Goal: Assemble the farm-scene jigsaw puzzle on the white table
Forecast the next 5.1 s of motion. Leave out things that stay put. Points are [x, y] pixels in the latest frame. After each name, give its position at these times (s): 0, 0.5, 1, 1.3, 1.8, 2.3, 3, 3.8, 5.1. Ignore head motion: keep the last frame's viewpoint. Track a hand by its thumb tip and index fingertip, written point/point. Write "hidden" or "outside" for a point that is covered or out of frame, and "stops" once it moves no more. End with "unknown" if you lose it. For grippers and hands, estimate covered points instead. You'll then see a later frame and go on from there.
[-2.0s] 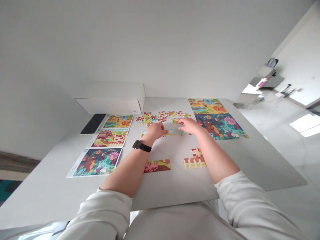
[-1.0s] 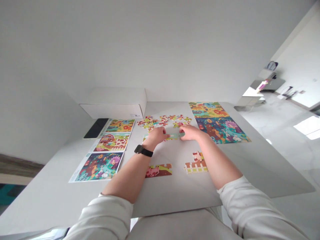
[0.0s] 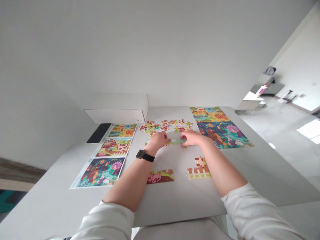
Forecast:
left hand: [170, 140]/[166, 139] [169, 140]/[166, 139] [169, 140]/[166, 139] [169, 140]/[166, 139] [169, 140]/[166, 139] [169, 140]/[166, 139] [150, 130]/[146, 131] [149, 143]/[147, 142] [148, 117]/[144, 125]
right hand: [183, 147]/[181, 140] [182, 143]/[180, 139] [182, 141]/[180, 137] [191, 144]/[188, 137] [191, 144]/[188, 137] [191, 144]/[188, 139] [191, 144]/[187, 139] [187, 143]/[187, 138] [191, 127]/[192, 126]

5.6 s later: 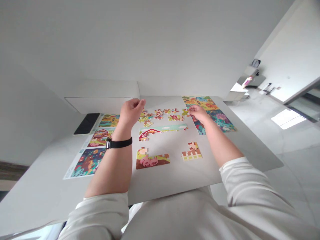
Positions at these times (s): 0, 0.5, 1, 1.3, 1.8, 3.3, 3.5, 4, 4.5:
yellow-green tree puzzle piece: [185, 113] [187, 125] [190, 124] [189, 126] [184, 130] stops
left hand: [144, 101]/[142, 110] [164, 113]/[166, 117] [170, 114]/[164, 124] [166, 113]/[167, 118] [183, 140]/[185, 134] [146, 129]/[139, 129] [145, 133]/[136, 135] [146, 136]/[139, 135] [137, 117]/[137, 119]
right hand: [187, 113]/[188, 111] [189, 125]/[192, 123] [193, 123]/[194, 122] [191, 125]/[193, 123] [188, 131]/[188, 129] [187, 134]/[186, 131] [187, 134]/[187, 132] [188, 133]/[187, 131] [189, 130]/[187, 127]

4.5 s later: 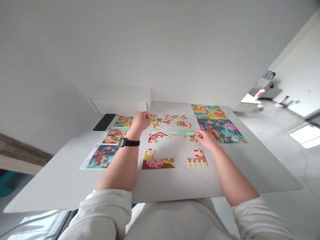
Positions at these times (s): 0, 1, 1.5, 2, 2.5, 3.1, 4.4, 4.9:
left hand: [148, 120]/[148, 121] [149, 117]/[146, 118] [151, 118]/[148, 119] [152, 118]/[149, 119] [153, 118]/[148, 119] [151, 118]/[146, 119] [165, 118]/[165, 112] [167, 115]/[168, 112]
right hand: [196, 137]/[195, 134] [187, 126]/[186, 124] [188, 124]/[187, 122] [192, 122]/[192, 119] [192, 124]/[190, 121] [187, 124]/[185, 117] [180, 119]/[175, 119] [178, 114]/[175, 113]

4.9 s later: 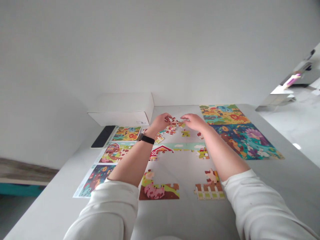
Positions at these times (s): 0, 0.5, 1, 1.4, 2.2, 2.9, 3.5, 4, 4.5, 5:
cow-patterned puzzle piece: [181, 123] [185, 138] [198, 150] [216, 140] [211, 151] [210, 160] [207, 160] [206, 160] [205, 163] [205, 163]
small brown and green puzzle piece: [172, 121] [174, 144] [184, 162] [177, 161] hidden hidden hidden hidden [178, 184] [179, 185]
left hand: [171, 124]/[172, 119] [179, 143]/[172, 140] [191, 164]/[181, 158] [180, 155]/[176, 154] [204, 192]/[208, 186] [205, 197]/[210, 191] [202, 196]/[207, 188] [201, 194]/[206, 187] [178, 195]/[183, 175] [177, 197]/[181, 184]
right hand: [184, 121]/[180, 119] [187, 138]/[185, 136] [199, 155]/[200, 152] [220, 145]/[220, 144] [212, 153]/[214, 153] [213, 161]/[212, 160] [209, 161]/[208, 159] [207, 159]/[205, 156] [208, 161]/[205, 159] [207, 158]/[203, 155]

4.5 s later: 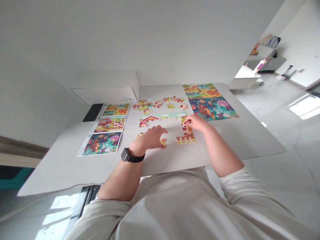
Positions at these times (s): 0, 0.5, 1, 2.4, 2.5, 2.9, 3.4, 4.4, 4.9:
left hand: [164, 147]/[167, 135] [164, 148]/[166, 140] [168, 140]/[170, 133] [143, 101]/[145, 101] [142, 101]/[143, 101] [144, 101]/[146, 101] [153, 108]/[156, 108] [138, 105]/[139, 102] [147, 113]/[143, 112]
right hand: [187, 124]/[184, 124] [186, 123]/[183, 121] [183, 120]/[181, 119] [180, 102]/[175, 100] [179, 95]/[174, 93] [166, 101]/[163, 100] [165, 103]/[160, 104] stops

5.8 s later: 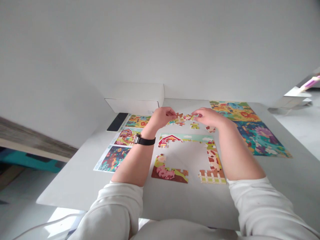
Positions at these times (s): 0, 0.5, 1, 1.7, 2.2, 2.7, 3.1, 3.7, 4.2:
brown fence puzzle piece: [178, 119] [186, 134] [193, 160] [196, 174] [193, 174] [195, 175] [194, 173] stops
left hand: [176, 117]/[175, 117] [182, 132]/[181, 131] [191, 157]/[190, 156] [185, 178]/[185, 166] [183, 181]/[185, 169] [184, 180]/[185, 170] [184, 180]/[186, 169] [184, 180]/[186, 169] [188, 173]/[185, 167]
right hand: [193, 118]/[191, 116] [200, 149]/[195, 139] [196, 155]/[194, 152] [196, 174]/[193, 167] [196, 173]/[193, 170] [197, 174]/[194, 170] [196, 169]/[193, 166] stops

